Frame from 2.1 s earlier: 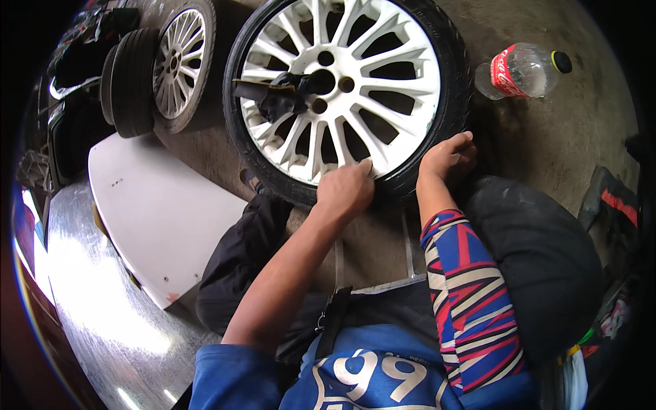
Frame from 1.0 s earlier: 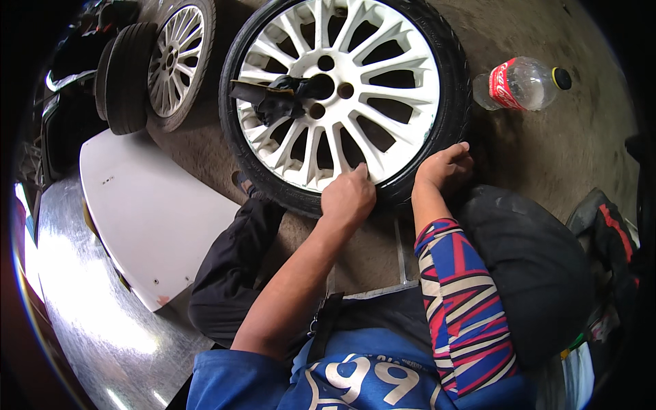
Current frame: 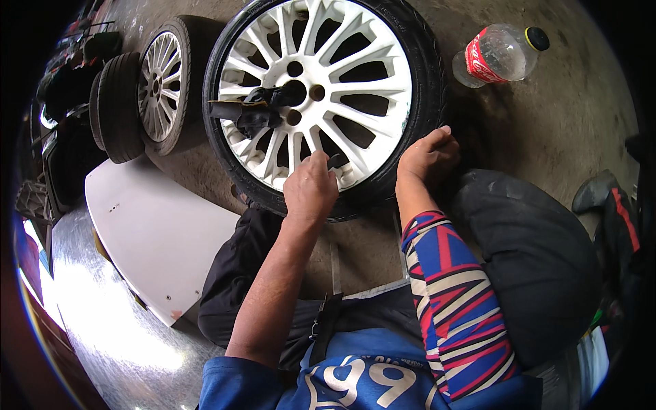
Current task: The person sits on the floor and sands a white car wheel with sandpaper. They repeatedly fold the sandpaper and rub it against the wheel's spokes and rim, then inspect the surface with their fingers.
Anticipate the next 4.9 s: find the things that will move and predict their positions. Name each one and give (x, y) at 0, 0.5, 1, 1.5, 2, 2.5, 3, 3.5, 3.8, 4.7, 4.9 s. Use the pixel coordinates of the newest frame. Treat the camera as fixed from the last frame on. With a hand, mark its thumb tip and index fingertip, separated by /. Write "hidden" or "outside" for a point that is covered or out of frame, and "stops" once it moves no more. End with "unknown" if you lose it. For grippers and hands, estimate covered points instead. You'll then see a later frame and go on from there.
small piece of dark sandpaper: (335, 161) (344, 177) (349, 176) (346, 191) (349, 172) (348, 174) (347, 170) (348, 167) (347, 169) (346, 163) (331, 164)
left hand: (332, 174)/(324, 159) (346, 183)/(344, 169) (340, 184)/(340, 168) (358, 210)/(340, 174) (350, 181)/(345, 177) (347, 175)/(343, 178) (343, 176)/(339, 179) (341, 172)/(344, 170) (339, 172)/(343, 169) (337, 165)/(343, 171) (327, 173)/(328, 175)
right hand: (445, 127)/(442, 136) (443, 127)/(442, 137) (443, 128)/(441, 138) (447, 128)/(442, 137) (447, 130)/(443, 138) (443, 129)/(441, 136) (442, 130)/(441, 139) (445, 127)/(444, 137) (445, 127)/(443, 137) (457, 128)/(456, 139) (461, 125)/(458, 136)

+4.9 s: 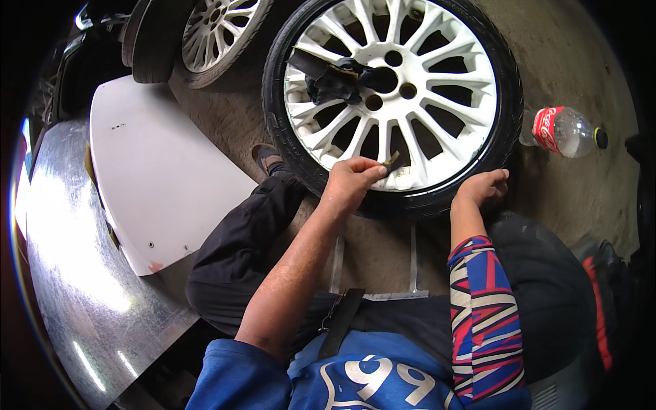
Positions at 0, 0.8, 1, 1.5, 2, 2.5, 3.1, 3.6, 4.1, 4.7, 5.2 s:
small piece of dark sandpaper: (391, 162) (403, 178) (402, 178) (403, 178) (403, 179) (403, 179) (406, 177) (382, 166) (376, 182) (395, 168) hidden
left hand: (386, 168)/(382, 171) (400, 188)/(400, 174) (391, 188)/(400, 176) (403, 179)/(401, 180) (404, 177)/(404, 175) (396, 182)/(398, 176) (403, 178)/(402, 176) (388, 173)/(390, 163) (382, 210)/(375, 159) (393, 177)/(388, 176) (400, 166)/(399, 170)
right hand: (505, 171)/(495, 178) (505, 172)/(496, 180) (504, 173)/(493, 181) (505, 173)/(495, 180) (503, 172)/(493, 179) (503, 173)/(493, 180) (506, 171)/(496, 179) (505, 171)/(497, 178) (384, 188)/(387, 181) (395, 165)/(397, 171) (499, 155)/(498, 171)

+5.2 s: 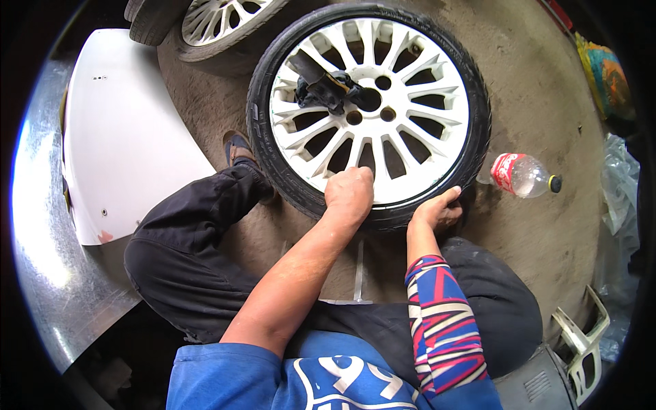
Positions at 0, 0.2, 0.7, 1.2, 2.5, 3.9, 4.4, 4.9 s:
small piece of dark sandpaper: hidden hidden hidden (365, 190) hidden (366, 190) (346, 194) (331, 197)
left hand: (363, 181)/(361, 184) (366, 180)/(363, 184) (364, 182)/(370, 191) (364, 183)/(367, 194) (363, 189)/(361, 192) (357, 192)/(359, 191) (351, 198)/(342, 190) (333, 201)/(333, 194)
right hand: (456, 186)/(452, 201) (455, 189)/(449, 204) (454, 188)/(450, 204) (454, 187)/(450, 203) (454, 187)/(454, 206) (451, 188)/(453, 202) (450, 187)/(452, 201) (373, 163)/(361, 136)

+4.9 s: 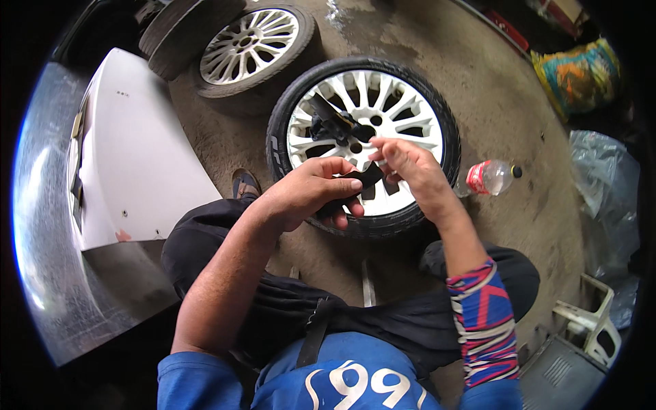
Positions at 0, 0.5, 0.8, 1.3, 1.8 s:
small piece of dark sandpaper: (361, 180) (365, 151) (384, 128) (377, 137) (402, 132)
left hand: (364, 180)/(360, 181) (360, 163)/(368, 154) (362, 135)/(372, 133) (385, 146)/(383, 107) (385, 153)/(383, 132)
right hand: (387, 154)/(374, 145) (384, 140)/(380, 142) (403, 121)/(398, 121) (400, 129)/(395, 130) (412, 127)/(410, 134)

